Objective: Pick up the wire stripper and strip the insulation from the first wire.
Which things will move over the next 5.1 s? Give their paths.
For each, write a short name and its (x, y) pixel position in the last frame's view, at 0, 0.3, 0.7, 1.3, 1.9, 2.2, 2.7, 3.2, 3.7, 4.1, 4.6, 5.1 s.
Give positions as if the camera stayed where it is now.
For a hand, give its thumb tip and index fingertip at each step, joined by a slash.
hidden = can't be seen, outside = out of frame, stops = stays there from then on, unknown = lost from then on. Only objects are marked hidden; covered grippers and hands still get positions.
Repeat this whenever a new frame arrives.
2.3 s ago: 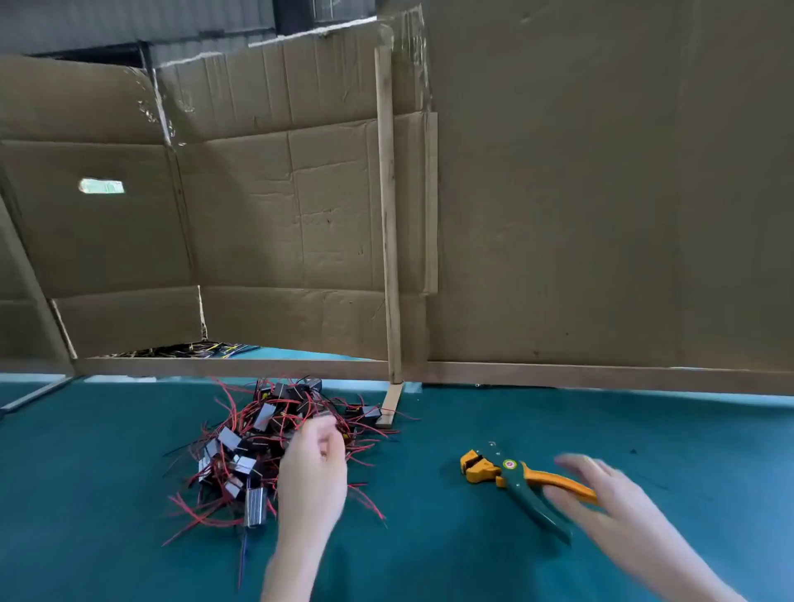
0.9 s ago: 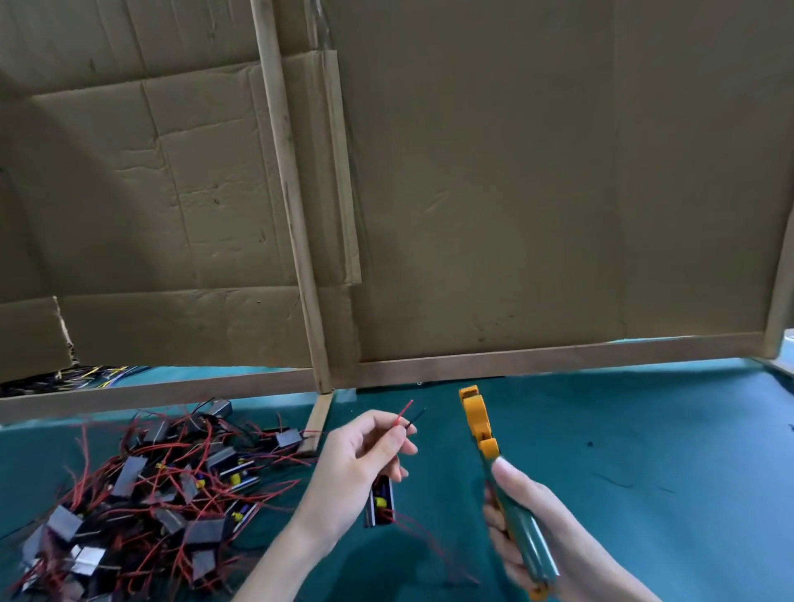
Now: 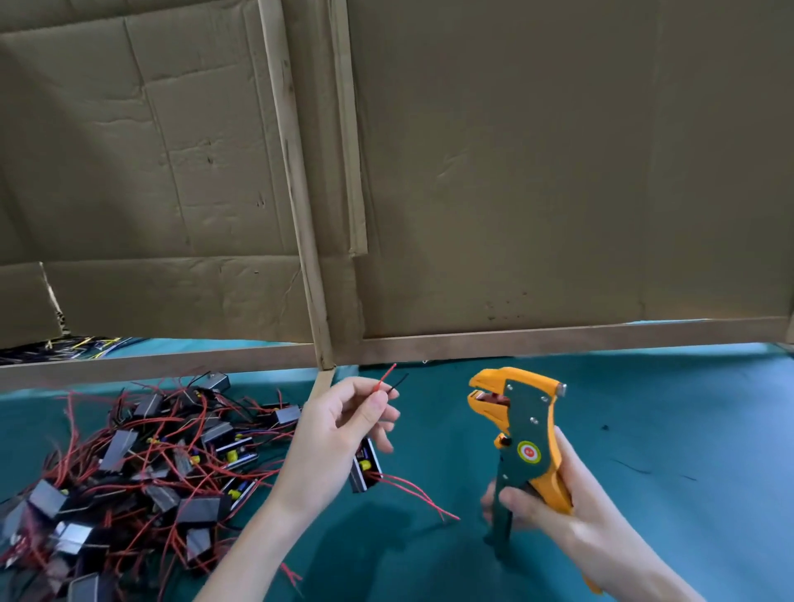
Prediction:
green and orange wire stripper: (528, 447) (551, 445) (517, 482) (517, 490) (524, 491) (520, 477) (520, 480) (520, 484) (519, 487) (519, 485) (520, 484) (517, 489)
small black component with wires: (365, 467) (357, 458) (388, 490) (381, 493) (373, 497) (373, 496) hidden hidden hidden (373, 512) (376, 509) hidden
left hand: (381, 392)/(393, 400) (385, 386)/(402, 386) (434, 421)/(447, 419) (436, 429)/(443, 436) (433, 431)/(441, 438) (420, 433)/(438, 429) (420, 423)/(441, 421) (438, 426)/(448, 428) (435, 420)/(445, 430) (418, 412)/(408, 411) (419, 416)/(430, 423) (442, 429)/(449, 437)
right hand: (490, 488)/(501, 442) (491, 510)/(495, 493) (464, 580)/(454, 560) (459, 580)/(454, 575) (468, 599)/(477, 596) (462, 574)/outside (466, 560)/(454, 558) unknown

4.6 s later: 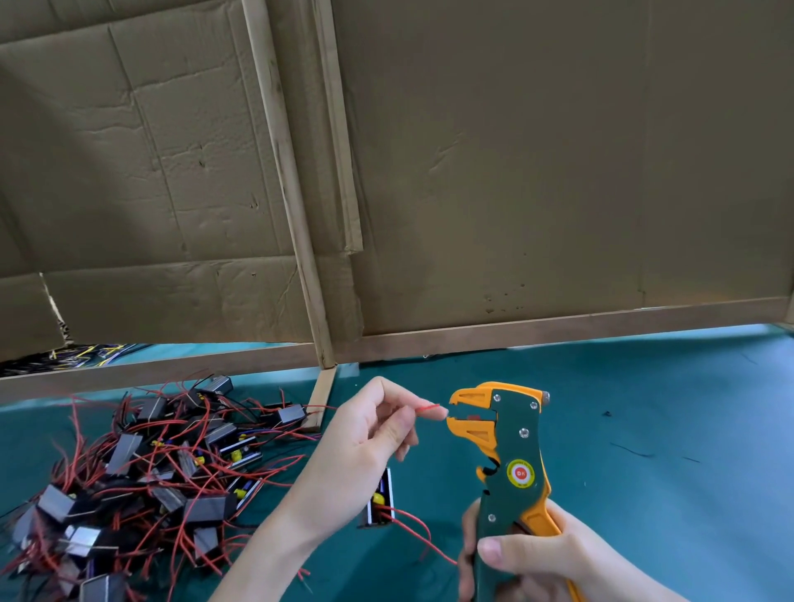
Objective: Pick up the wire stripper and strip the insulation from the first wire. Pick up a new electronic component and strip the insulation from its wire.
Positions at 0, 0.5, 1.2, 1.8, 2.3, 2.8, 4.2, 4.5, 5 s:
green and orange wire stripper: (519, 469) (516, 475) (515, 481) (518, 480) (516, 482) (516, 483) (599, 411) (589, 415) (569, 424)
small black component with wires: (377, 500) hidden hidden hidden hidden hidden (521, 420) (518, 428) (518, 428)
left hand: (417, 407)/(429, 413) (440, 419)/(446, 426) (442, 424)/(442, 430) (434, 424)/(411, 414) (432, 424)/(416, 415) (438, 426)/(418, 416) (483, 400)/(487, 371) (484, 442)/(464, 393) (317, 389)/(323, 354)
right hand: (467, 554)/(459, 556) (469, 574)/(458, 566) (469, 578)/(462, 578) (475, 586)/(486, 587) (476, 589)/(480, 586) (474, 586)/(482, 585) (546, 453)/(526, 450) (537, 458)/(520, 453) (521, 477)/(506, 472)

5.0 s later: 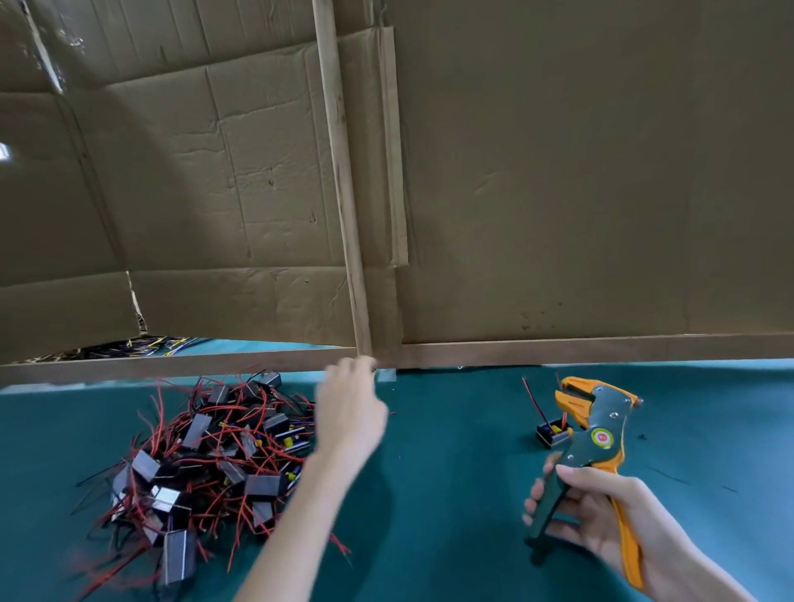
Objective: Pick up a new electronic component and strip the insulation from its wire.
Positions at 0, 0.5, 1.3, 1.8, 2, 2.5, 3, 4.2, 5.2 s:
green and orange wire stripper: (600, 438) (587, 446) (592, 445) (587, 446) (583, 447) (576, 452) (570, 454) (572, 455) (562, 472)
small black component with wires: (342, 409) (339, 412) (442, 450) (440, 453) (432, 458) (436, 435) (466, 443) (466, 451) (446, 447)
left hand: (363, 389)/(368, 357) (339, 408)/(327, 394) (439, 456)/(434, 447) (447, 466)/(424, 464) (434, 425)/(418, 447) (430, 402)/(443, 397) (459, 389)/(457, 385) (487, 397)/(494, 394) (486, 411)/(491, 417)
right hand: (552, 484)/(537, 479) (541, 503)/(527, 494) (542, 497)/(529, 494) (541, 506)/(525, 497) (539, 509)/(521, 499) (529, 516)/(514, 506) (528, 529)/(508, 521) (521, 526)/(505, 516) (512, 529)/(503, 526)

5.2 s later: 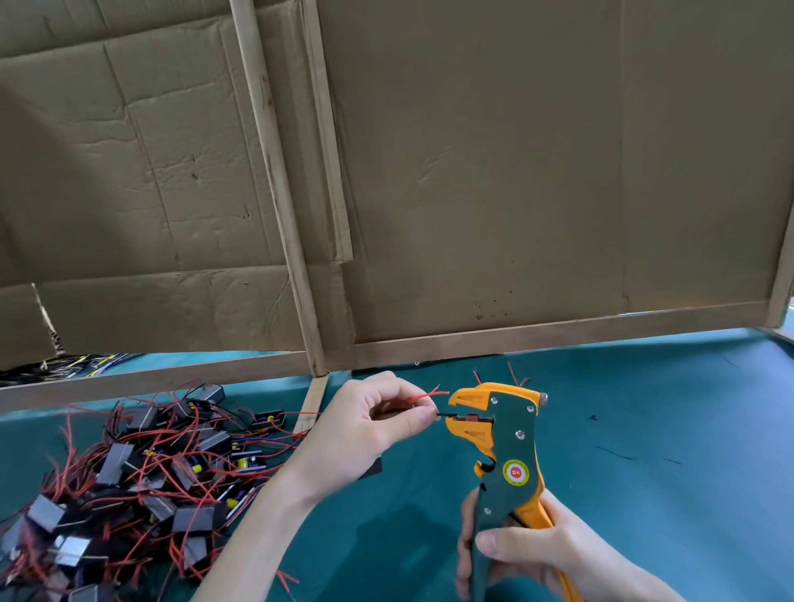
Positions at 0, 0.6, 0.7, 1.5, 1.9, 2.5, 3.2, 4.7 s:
green and orange wire stripper: (514, 469) (518, 471) (523, 459) (523, 455) (526, 452) (518, 461) (512, 470) (521, 464)
small black component with wires: (373, 467) (373, 469) (372, 467) (396, 469) (408, 470) hidden hidden hidden
left hand: (434, 411)/(438, 417) (434, 413)/(436, 421) (433, 413)/(438, 415) (426, 394)/(432, 399) (431, 398)/(430, 408) (438, 404)/(460, 405) (434, 412)/(453, 425) (433, 411)/(453, 431)
right hand: (463, 538)/(456, 533) (464, 545)/(464, 529) (467, 524)/(478, 545) (467, 530)/(457, 525) (475, 528)/(462, 527) (465, 534)/(455, 529) (463, 543)/(459, 541) (472, 548)/(485, 559)

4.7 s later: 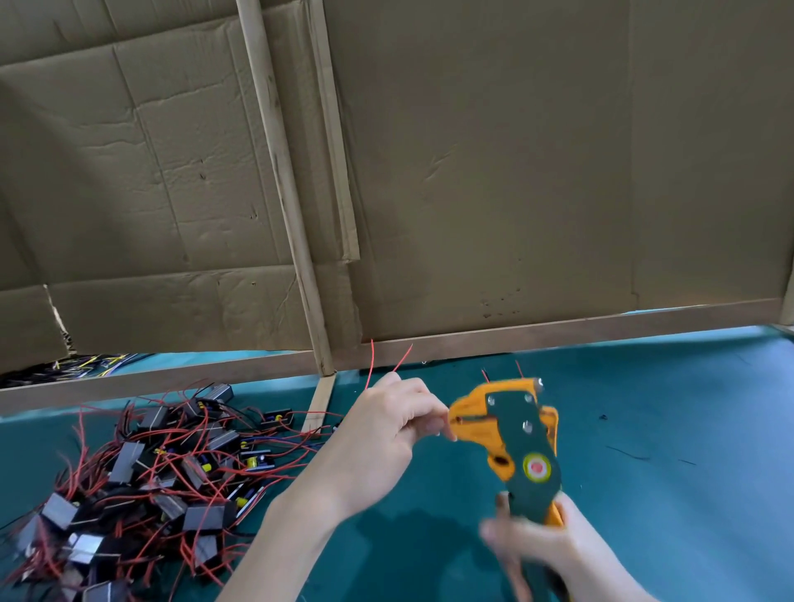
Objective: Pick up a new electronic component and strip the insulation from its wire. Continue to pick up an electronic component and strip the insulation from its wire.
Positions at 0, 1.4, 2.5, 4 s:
green and orange wire stripper: (532, 464) (574, 426) (556, 432) (550, 440)
small black component with wires: (278, 418) (278, 418) (292, 384) (403, 504)
left hand: (442, 411)/(462, 430) (390, 389)/(407, 331) (276, 380)/(283, 372) (373, 506)/(427, 500)
right hand: (483, 549)/(497, 560) (522, 478)/(506, 471) (508, 490)/(493, 488) (507, 491)/(490, 493)

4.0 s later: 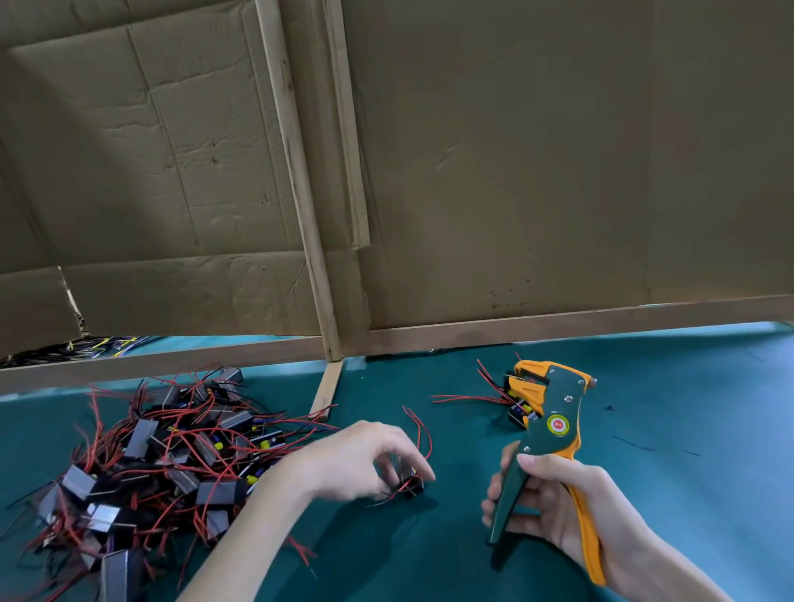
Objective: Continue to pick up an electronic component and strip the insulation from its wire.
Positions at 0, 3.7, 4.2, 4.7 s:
green and orange wire stripper: (557, 426) hidden hidden (518, 488)
small black component with wires: (411, 484) (388, 406) (378, 435) (370, 461)
left hand: (380, 487)/(433, 482) (467, 416)/(465, 426) (449, 430)/(447, 439) (439, 448)/(440, 459)

